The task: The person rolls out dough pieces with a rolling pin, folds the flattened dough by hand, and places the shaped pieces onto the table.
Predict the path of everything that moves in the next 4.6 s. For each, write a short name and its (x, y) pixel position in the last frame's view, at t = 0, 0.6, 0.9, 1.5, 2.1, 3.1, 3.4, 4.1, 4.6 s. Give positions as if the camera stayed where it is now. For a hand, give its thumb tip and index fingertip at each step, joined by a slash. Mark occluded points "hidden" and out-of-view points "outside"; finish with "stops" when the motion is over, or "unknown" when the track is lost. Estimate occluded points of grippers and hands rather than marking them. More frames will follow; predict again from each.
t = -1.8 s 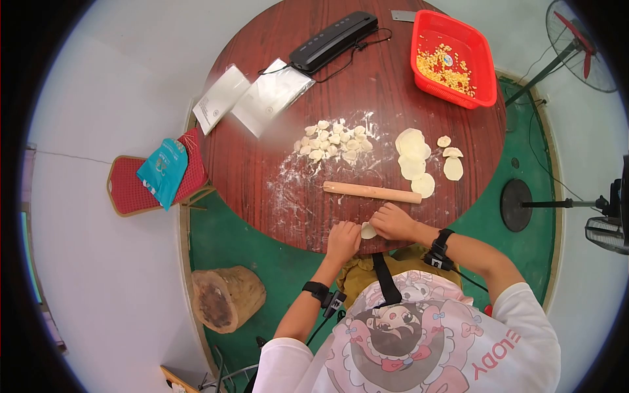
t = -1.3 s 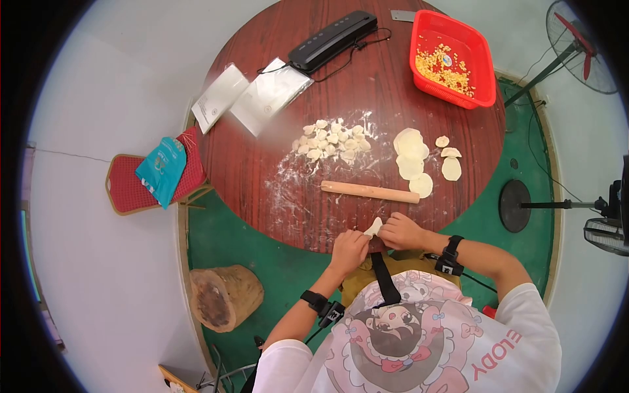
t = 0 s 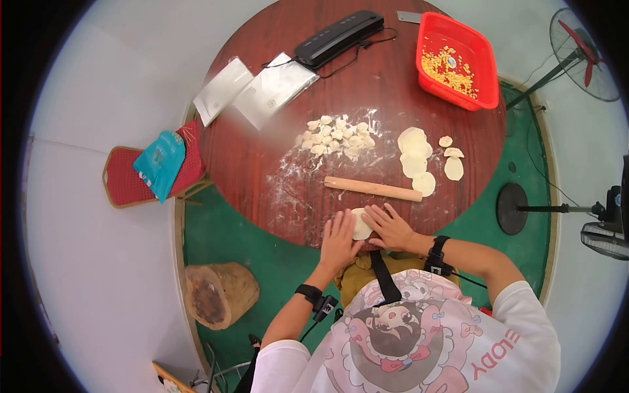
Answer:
round flat dough wrapper: (360, 224) (360, 224) (358, 226) (347, 216) (318, 214) (318, 216) (318, 216) (317, 216) (353, 215)
right hand: (371, 241)/(365, 216) (373, 234)/(365, 211) (361, 220)/(355, 211) (350, 221)/(346, 214) (348, 230)/(341, 224) (378, 222)/(375, 218) (377, 223)/(374, 220) (374, 218)/(373, 215) (351, 201)/(341, 204)

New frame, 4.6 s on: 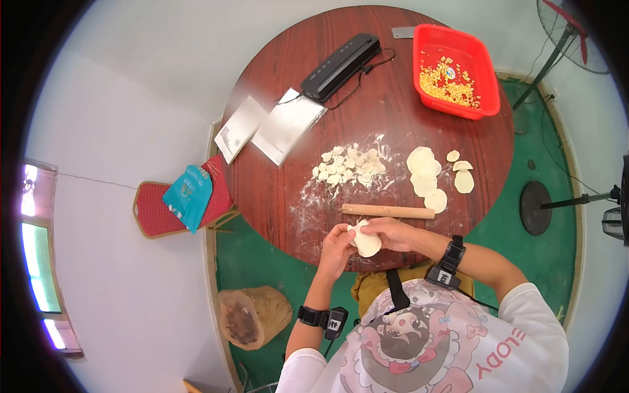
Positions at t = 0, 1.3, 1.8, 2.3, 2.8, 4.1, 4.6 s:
round flat dough wrapper: (366, 239) (411, 234) (452, 207) (428, 184) (435, 182) (421, 161) (398, 209)
left hand: (350, 230)/(350, 227) (394, 229)/(398, 227) (375, 241)/(379, 239) (375, 236)/(377, 233) (376, 231)/(377, 229) (362, 238)/(363, 235) (379, 194)/(396, 198)
right hand: (362, 227)/(355, 230) (418, 222)/(412, 217) (452, 199)/(450, 199) (435, 177)/(431, 177) (444, 175)/(440, 174) (431, 152)/(431, 151) (400, 189)/(398, 188)

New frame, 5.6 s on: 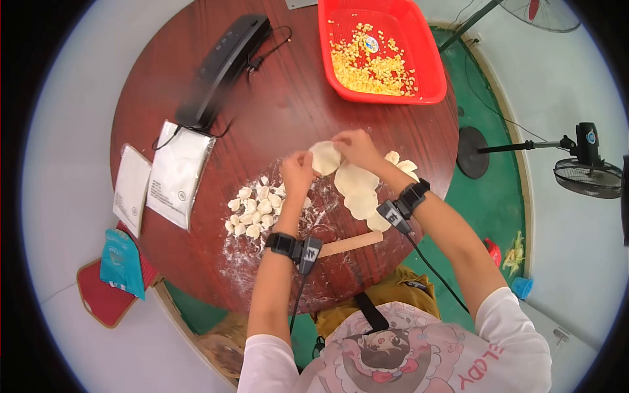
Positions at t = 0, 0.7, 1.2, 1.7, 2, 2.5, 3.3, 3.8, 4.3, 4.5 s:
wooden rolling pin: (332, 248) (332, 248) (332, 248) (332, 248) (332, 248) (332, 248) (324, 278) (317, 267) (322, 278) (319, 271)
round flat dough wrapper: (362, 203) (362, 203) (363, 205) (366, 203) (369, 264) (334, 287) (315, 286) stops
left hand: (310, 153)/(309, 153) (336, 228)/(332, 222) (351, 202)/(344, 200) (364, 205)/(359, 202) (360, 249)/(357, 244) (322, 278)/(321, 276) (296, 281)/(276, 273) unknown
right hand: (335, 144)/(333, 143) (361, 166)/(362, 161) (373, 178)/(374, 171) (390, 221)/(389, 211) (370, 250)/(364, 246) (339, 272)/(336, 263) (342, 278)/(332, 266) (317, 253)/(306, 231) (326, 276)/(314, 255) (315, 262)/(302, 241)

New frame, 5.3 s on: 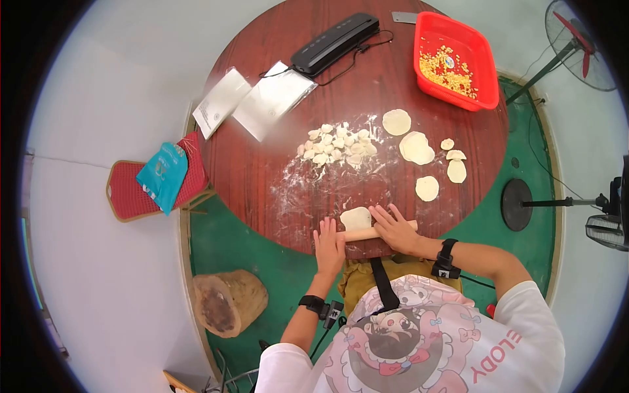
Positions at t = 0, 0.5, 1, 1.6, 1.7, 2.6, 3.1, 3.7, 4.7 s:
wooden rolling pin: (368, 233) (411, 238) (446, 225) (426, 197) (421, 194) (414, 195) stops
round flat dough wrapper: (356, 221) (359, 222) (362, 223) (361, 223) (360, 223) (364, 222) (369, 232) (391, 194) (371, 210)
left hand: (344, 236)/(331, 219) (360, 216)/(359, 207) (361, 214)/(362, 205) (352, 215)/(349, 210) (353, 214)/(348, 208) (358, 219)/(358, 206) (336, 214)/(324, 202) (391, 247)/(389, 220) (359, 212)/(359, 212)
right hand: (383, 233)/(376, 222) (422, 238)/(416, 230) (443, 236)/(443, 225) (417, 210)/(418, 202) (415, 207)/(416, 200) (396, 211)/(392, 197) (379, 233)/(376, 229) (392, 189)/(387, 191) (376, 209)/(375, 209)

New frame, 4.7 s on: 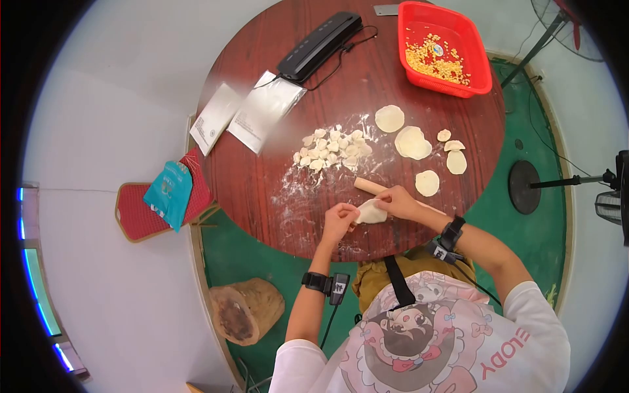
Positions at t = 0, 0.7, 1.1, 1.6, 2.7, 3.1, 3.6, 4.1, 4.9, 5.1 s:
wooden rolling pin: (403, 200) (390, 205) (387, 191) (413, 204) (429, 202) (414, 206) (356, 209) (340, 194) stops
round flat dough wrapper: (371, 211) (366, 218) (366, 217) (366, 216) (364, 215) (356, 209) stops
left hand: (359, 214)/(359, 214) (364, 236)/(354, 216) (360, 224)/(350, 220) (357, 224)/(348, 219) (354, 215)/(349, 210) (336, 199)/(333, 188) (343, 215)/(326, 202) (323, 183)/(301, 172) (315, 179)/(294, 170) unknown
right hand: (376, 210)/(375, 210) (395, 213)/(395, 201) (402, 195)/(398, 179) (423, 211)/(423, 194) (434, 213)/(434, 197) (417, 214)/(414, 201) (371, 216)/(364, 197) unknown

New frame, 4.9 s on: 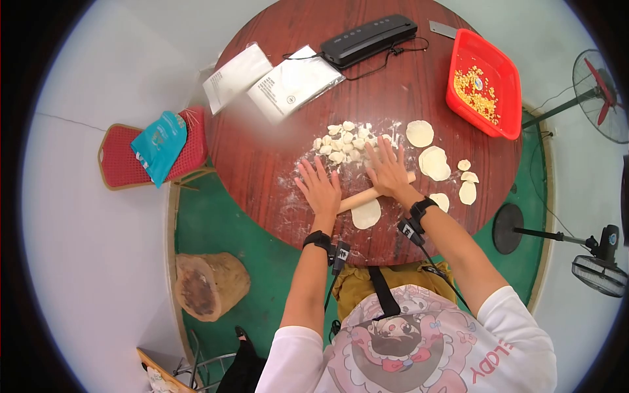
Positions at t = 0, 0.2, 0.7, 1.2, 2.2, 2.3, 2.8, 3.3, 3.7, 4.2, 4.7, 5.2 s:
wooden rolling pin: (368, 196) (368, 197) (369, 199) (377, 214) (373, 204) (373, 206) (378, 212) (373, 206) (373, 200) (380, 221) (371, 195) (379, 216)
right hand: (368, 168)/(369, 143) (370, 171)/(370, 147) (368, 174)/(370, 149) (382, 208)/(386, 181) (374, 183)/(376, 157) (375, 187)/(377, 161) (380, 204)/(383, 178) (379, 186)/(383, 160) (376, 177)/(381, 151) (385, 222)/(391, 195) (370, 167)/(375, 142) (382, 225)/(382, 193)

